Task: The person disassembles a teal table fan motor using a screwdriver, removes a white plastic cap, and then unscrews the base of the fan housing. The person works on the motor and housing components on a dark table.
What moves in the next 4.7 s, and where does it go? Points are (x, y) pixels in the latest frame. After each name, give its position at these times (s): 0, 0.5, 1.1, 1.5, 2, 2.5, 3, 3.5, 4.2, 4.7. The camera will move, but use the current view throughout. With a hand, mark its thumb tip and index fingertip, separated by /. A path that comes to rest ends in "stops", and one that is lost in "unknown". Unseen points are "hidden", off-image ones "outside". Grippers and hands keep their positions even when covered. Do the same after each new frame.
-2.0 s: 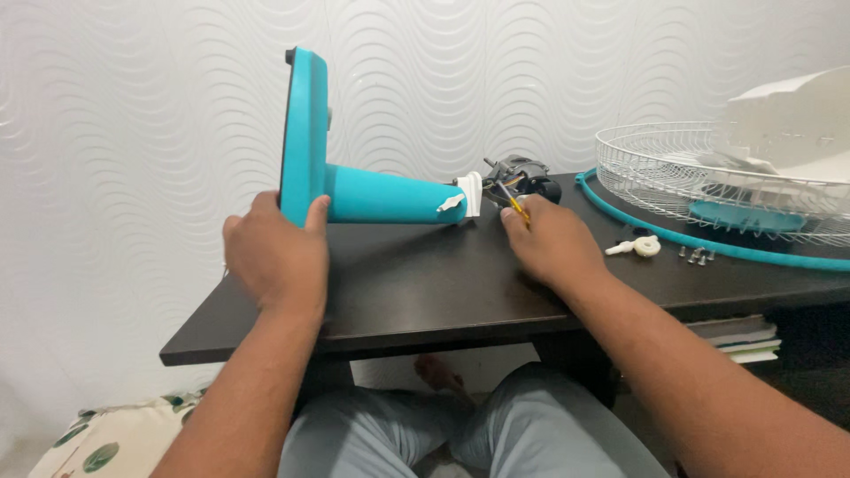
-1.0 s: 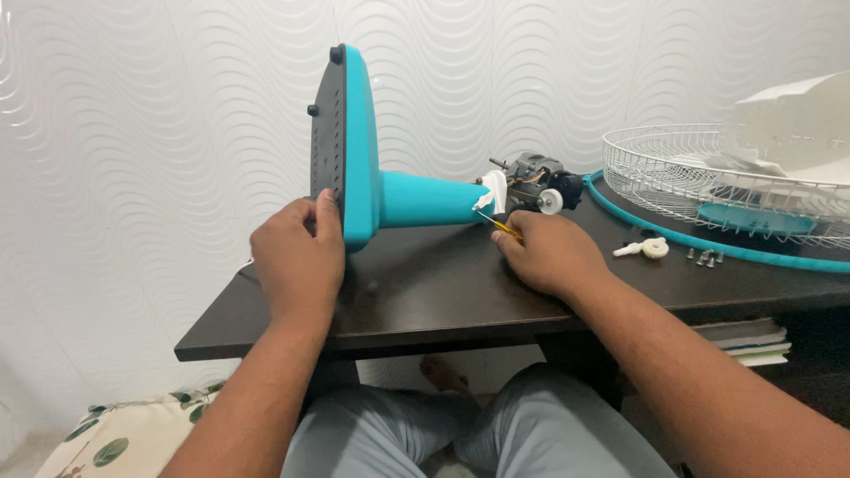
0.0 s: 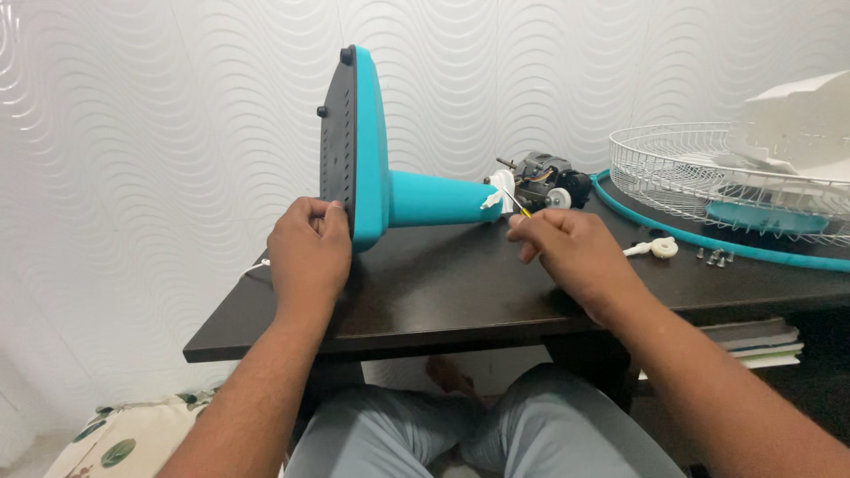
teal fan body with black base plate and motor: (373, 170) (374, 167) (376, 166) (377, 165) (373, 170) (375, 171) (413, 160) (419, 159) (415, 159) (412, 159)
yellow-handled screwdriver: (522, 210) (500, 244) (495, 242) (495, 241) (485, 238) (507, 232) (510, 209) (492, 201) (513, 202) hidden
left hand: (336, 206)/(335, 218) (338, 205)/(343, 212) (362, 212)/(358, 208) (330, 198)/(336, 214) (295, 173)/(294, 172) (340, 169)/(346, 199) (406, 241)/(346, 178) (413, 244)/(346, 177) (398, 199)/(375, 200) (402, 208)/(387, 200)
right hand: (515, 223)/(512, 246) (494, 257)/(506, 279) (490, 256)/(493, 273) (489, 250)/(490, 273) (490, 241)/(488, 272) (490, 238)/(500, 267) (454, 218)/(492, 228) (444, 218)/(494, 189) (486, 217)/(500, 190) (514, 197)/(521, 209)

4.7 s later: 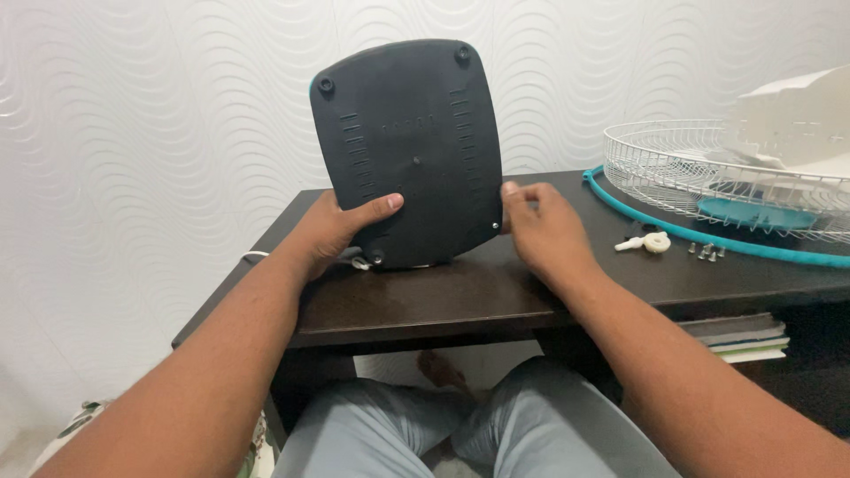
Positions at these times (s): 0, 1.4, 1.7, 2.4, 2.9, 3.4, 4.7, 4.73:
yellow-handled screwdriver: hidden (535, 260) (537, 259) (533, 245) (513, 239) (525, 243) (513, 229) (514, 229)
left hand: (399, 202)/(383, 195) (399, 206)/(382, 198) (401, 207)/(382, 196) (404, 221)/(388, 198) stops
right hand: (511, 192)/(518, 205) (534, 242)/(530, 265) (535, 242)/(533, 265) (533, 230)/(530, 248) (518, 254)/(531, 258) (521, 228)/(522, 245) (523, 239)/(522, 233) (524, 241)/(520, 231)

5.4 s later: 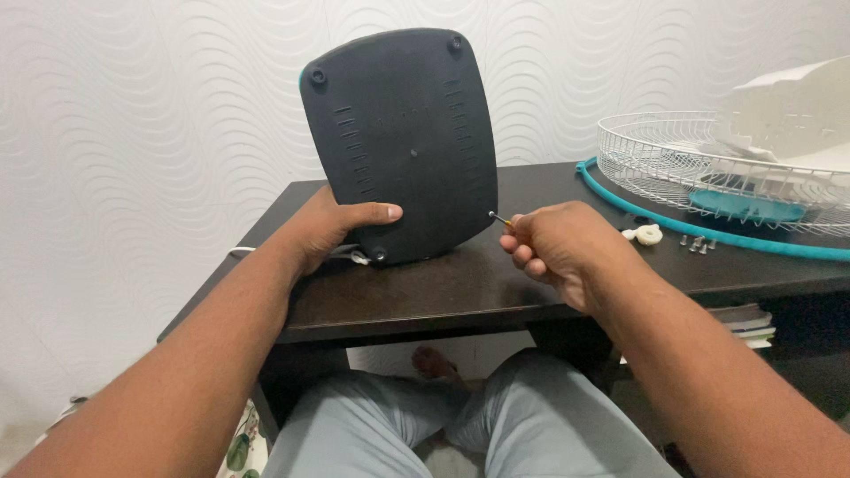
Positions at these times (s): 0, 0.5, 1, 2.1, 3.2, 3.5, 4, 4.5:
right hand: (516, 224)/(506, 236) (517, 221)/(527, 231) (515, 225)/(513, 232) (520, 232)/(518, 228) (523, 225)/(514, 240) (523, 237)/(529, 212) (526, 222)/(514, 236) (512, 226)/(512, 236)

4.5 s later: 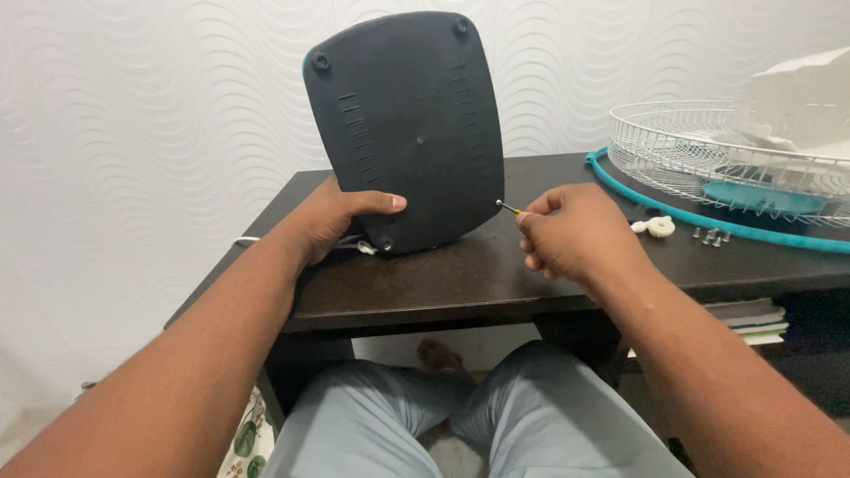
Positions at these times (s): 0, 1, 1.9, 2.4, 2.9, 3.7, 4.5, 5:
yellow-handled screwdriver: (518, 212) (522, 212) (518, 211) (508, 206) (532, 217) (531, 216) (546, 196) (521, 187)
right hand: (518, 219)/(519, 229) (529, 212)/(541, 215) (527, 199)/(546, 227) (519, 192)/(515, 206) (517, 215)/(532, 204) (531, 215)/(541, 214) (552, 209)/(562, 211) (490, 203)/(514, 210)

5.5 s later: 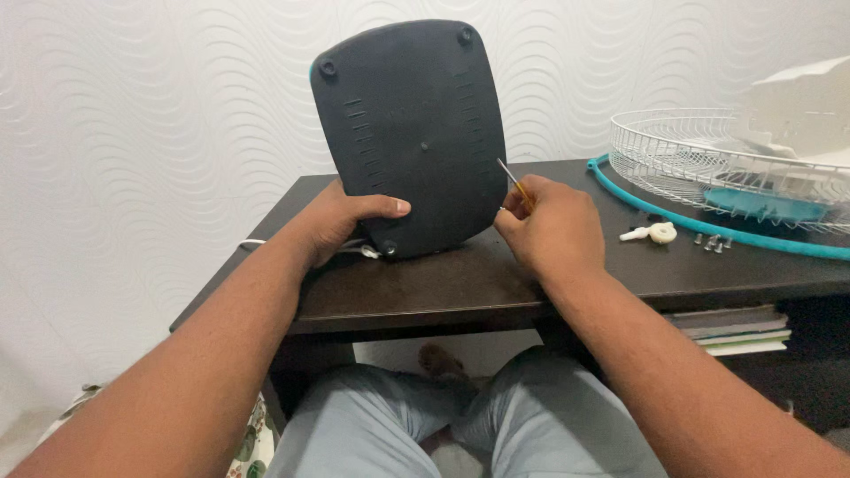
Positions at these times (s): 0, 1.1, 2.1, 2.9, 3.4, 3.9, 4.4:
yellow-handled screwdriver: (522, 191) (804, 231) (718, 213) (468, 241) (429, 254) (431, 262) (414, 263)
right hand: (501, 213)/(514, 209) (756, 251)/(769, 242) (708, 234)/(686, 232) (473, 255)/(466, 244) (437, 260)/(436, 255) (435, 267)/(433, 256) (428, 258)/(429, 283)

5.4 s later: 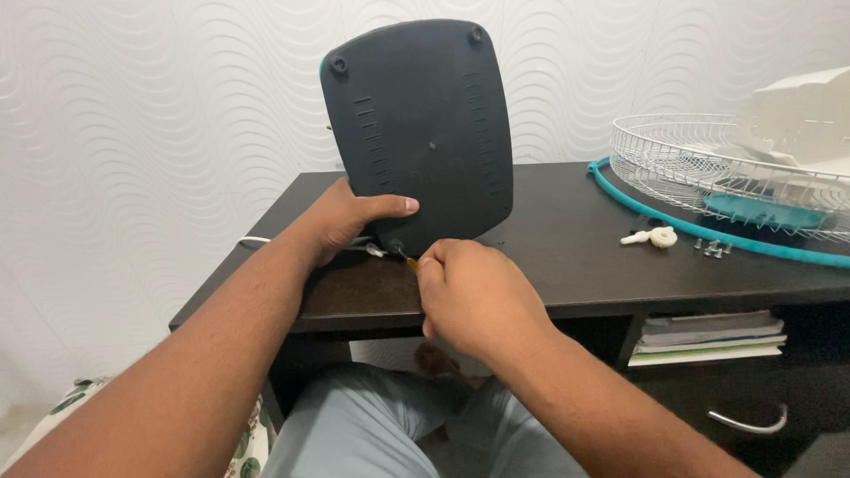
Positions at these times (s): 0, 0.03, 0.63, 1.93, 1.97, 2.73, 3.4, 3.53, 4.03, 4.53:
right hand: (427, 259)/(426, 290) (426, 259)/(426, 290) (433, 255)/(430, 284) (433, 258)/(432, 281) (432, 258)/(432, 281) (411, 267)/(408, 260) (436, 247)/(423, 270) (437, 258)/(410, 274) (421, 267)/(399, 270) (408, 263)/(422, 293)

